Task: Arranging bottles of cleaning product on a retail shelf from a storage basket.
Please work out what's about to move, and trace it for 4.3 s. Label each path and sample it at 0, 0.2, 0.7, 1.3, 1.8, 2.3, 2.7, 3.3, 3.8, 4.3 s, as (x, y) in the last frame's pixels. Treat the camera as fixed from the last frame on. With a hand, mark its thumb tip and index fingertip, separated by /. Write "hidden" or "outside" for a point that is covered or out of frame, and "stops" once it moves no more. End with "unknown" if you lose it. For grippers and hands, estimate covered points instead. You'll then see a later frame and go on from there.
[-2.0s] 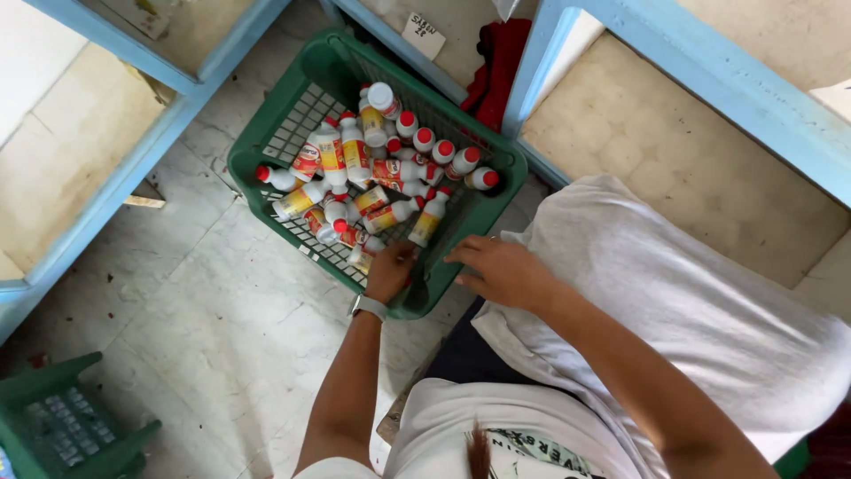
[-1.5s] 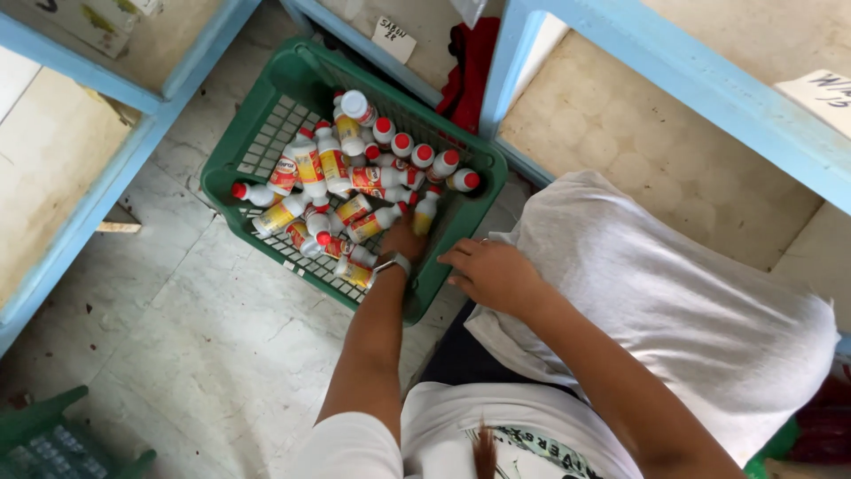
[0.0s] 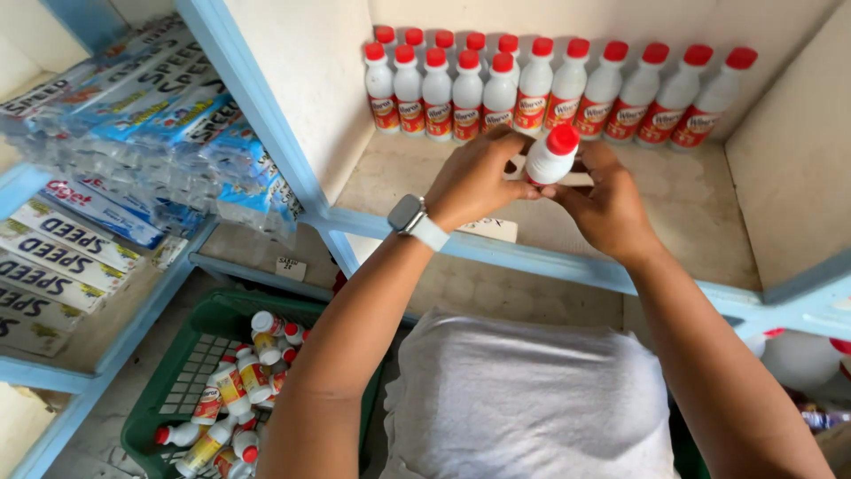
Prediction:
white Winrox bottle with red cap: (552, 156) (536, 168) (527, 147) (513, 132) (513, 120) (514, 110) (511, 102) (512, 100) (522, 95) (522, 95)
left hand: (543, 194)/(540, 153) (524, 197)/(511, 174) (519, 176)/(503, 158) (492, 177)/(501, 169) (496, 176)/(503, 157) (500, 174)/(502, 149) (503, 179)/(500, 147) (504, 180)/(499, 147) (500, 177)/(502, 149) (366, 304)/(377, 261)
right hand: (544, 194)/(558, 159) (538, 195)/(540, 163) (533, 172)/(535, 152) (533, 171)/(530, 155) (536, 169)/(529, 146) (534, 173)/(532, 135) (530, 177)/(528, 140) (524, 176)/(528, 138) (536, 163)/(541, 132) unknown

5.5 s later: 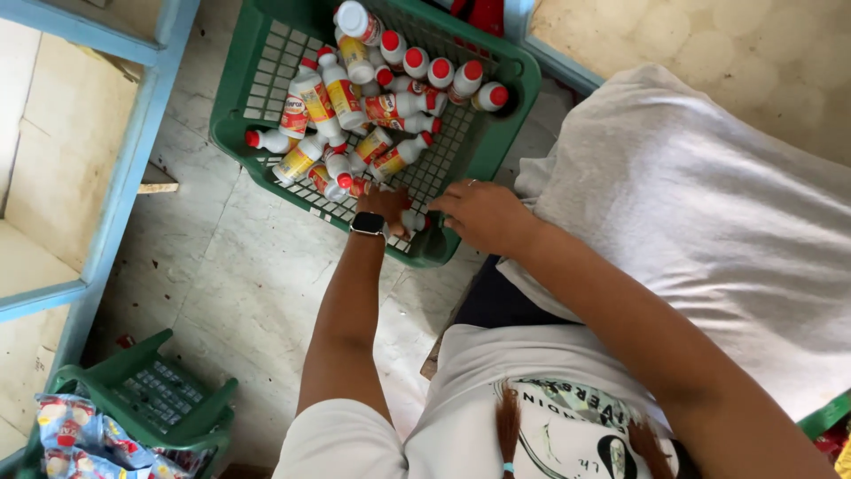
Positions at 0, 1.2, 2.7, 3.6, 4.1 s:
white Winrox bottle with red cap: (406, 220) (732, 166) hidden hidden hidden
left hand: (401, 235)/(401, 195) (658, 199)/(663, 71) outside unknown
right hand: (448, 227)/(430, 209) (734, 212)/(823, 93) unknown

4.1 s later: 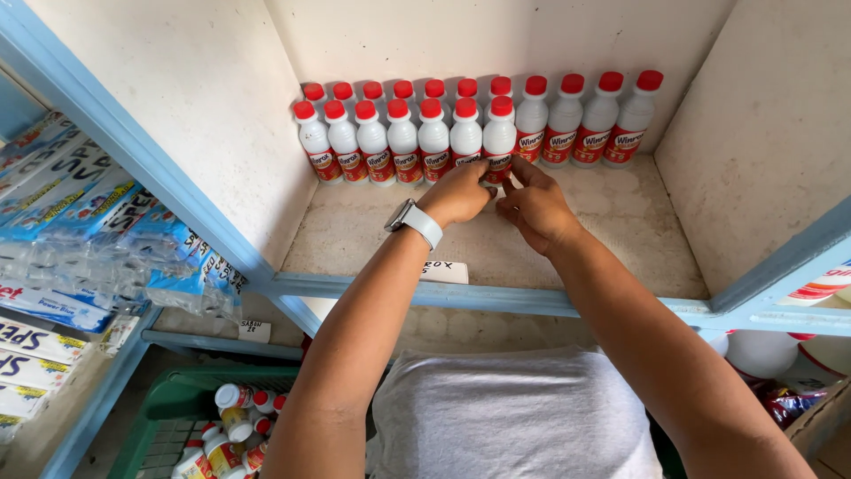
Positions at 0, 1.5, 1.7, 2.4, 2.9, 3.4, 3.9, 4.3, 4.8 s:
white Winrox bottle with red cap: (499, 140) hidden hidden hidden (516, 145) stops
white Winrox bottle with red cap: hidden (300, 478) (300, 478) (298, 464) (401, 393) (602, 243) (569, 193) (556, 157) (549, 142)
left hand: (493, 190)/(498, 172) outside/(301, 478) outside (308, 470)/(298, 457) (396, 433)/(375, 377) (583, 285)/(580, 231) (566, 256)/(545, 198) (552, 240)/(546, 187) (550, 221)/(539, 174)
right hand: (502, 202)/(498, 158) (346, 443)/(340, 434) (349, 438)/(343, 429) (340, 444)/(333, 429) (421, 430)/(418, 378) (589, 280)/(618, 229) (556, 230)/(584, 174) (554, 193)/(574, 145) (549, 175)/(571, 124)

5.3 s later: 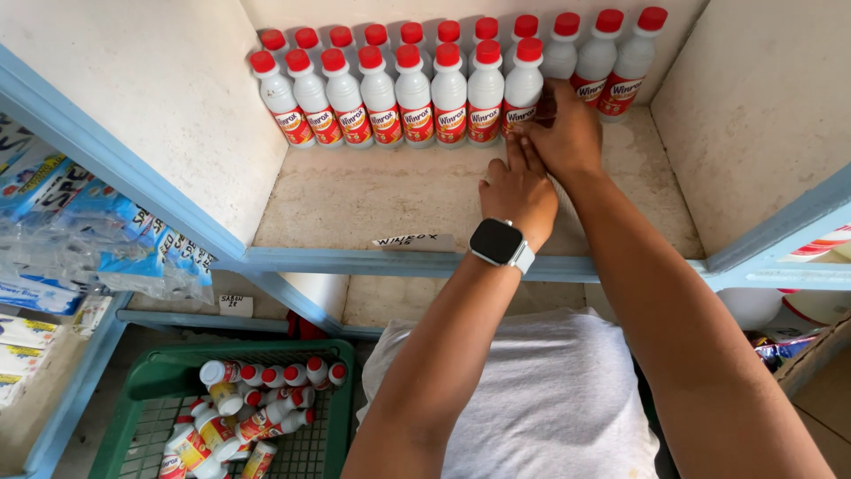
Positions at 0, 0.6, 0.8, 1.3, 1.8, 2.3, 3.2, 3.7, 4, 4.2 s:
white Winrox bottle with red cap: outside outside outside outside outside outside (265, 452) (339, 396) (478, 323) (567, 222)
left hand: (538, 181)/(523, 134) (543, 185)/(529, 144) (543, 185)/(528, 144) (544, 185)/(529, 140) (525, 388)/(563, 337) outside (285, 459)/(264, 460) (343, 423)/(336, 387) (468, 353)/(441, 294) (562, 264)/(543, 206)
right hand: (519, 128)/(544, 83) (528, 132)/(538, 103) (527, 132)/(540, 103) (530, 131)/(541, 103) (559, 157)/(575, 138) (329, 475)/(314, 464) (333, 453)/(324, 440) (370, 428)/(359, 380) (486, 364)/(490, 316) (563, 263)/(583, 216)

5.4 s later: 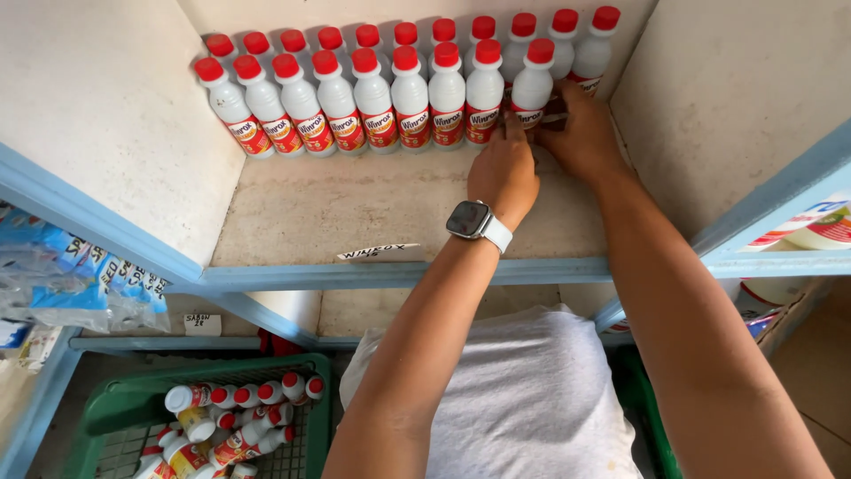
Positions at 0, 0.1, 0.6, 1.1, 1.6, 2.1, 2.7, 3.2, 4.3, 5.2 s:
white Winrox bottle with red cap: (314, 389) (314, 389) (314, 389) (314, 389) (314, 389) (314, 389) (314, 389) (314, 389) (274, 404) (457, 364)
left hand: (519, 164)/(505, 110) (521, 165)/(510, 112) (529, 163)/(520, 119) (532, 163)/(519, 120) (538, 171)/(516, 119) (544, 177)/(519, 142) (408, 451)/(395, 398) (316, 426)/(311, 415) (261, 408)/(254, 400) (481, 417)/(448, 333)
right hand: (527, 133)/(542, 86) (527, 132)/(541, 88) (530, 129)/(540, 95) (528, 128)/(540, 92) (534, 131)/(540, 94) (558, 108)/(570, 68) (466, 260)/(462, 244) (304, 446)/(289, 440) (311, 418)/(301, 411) (469, 390)/(459, 327)

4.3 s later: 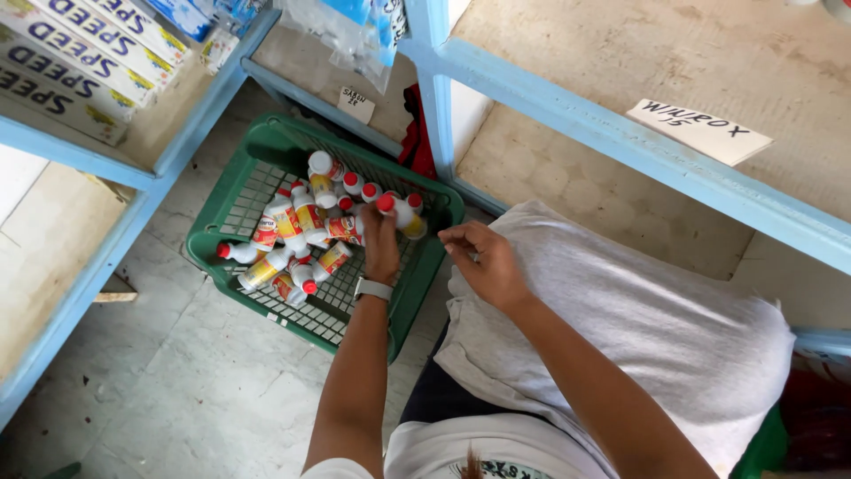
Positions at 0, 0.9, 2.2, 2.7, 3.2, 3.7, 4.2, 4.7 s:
white Winrox bottle with red cap: (403, 216) (806, 305) outside outside outside hidden hidden hidden
left hand: (394, 213)/(388, 202) outside unknown
right hand: (450, 247)/(444, 236) (721, 327)/(785, 256) outside outside outside outside (459, 250)/(451, 242) (461, 240)/(456, 230)

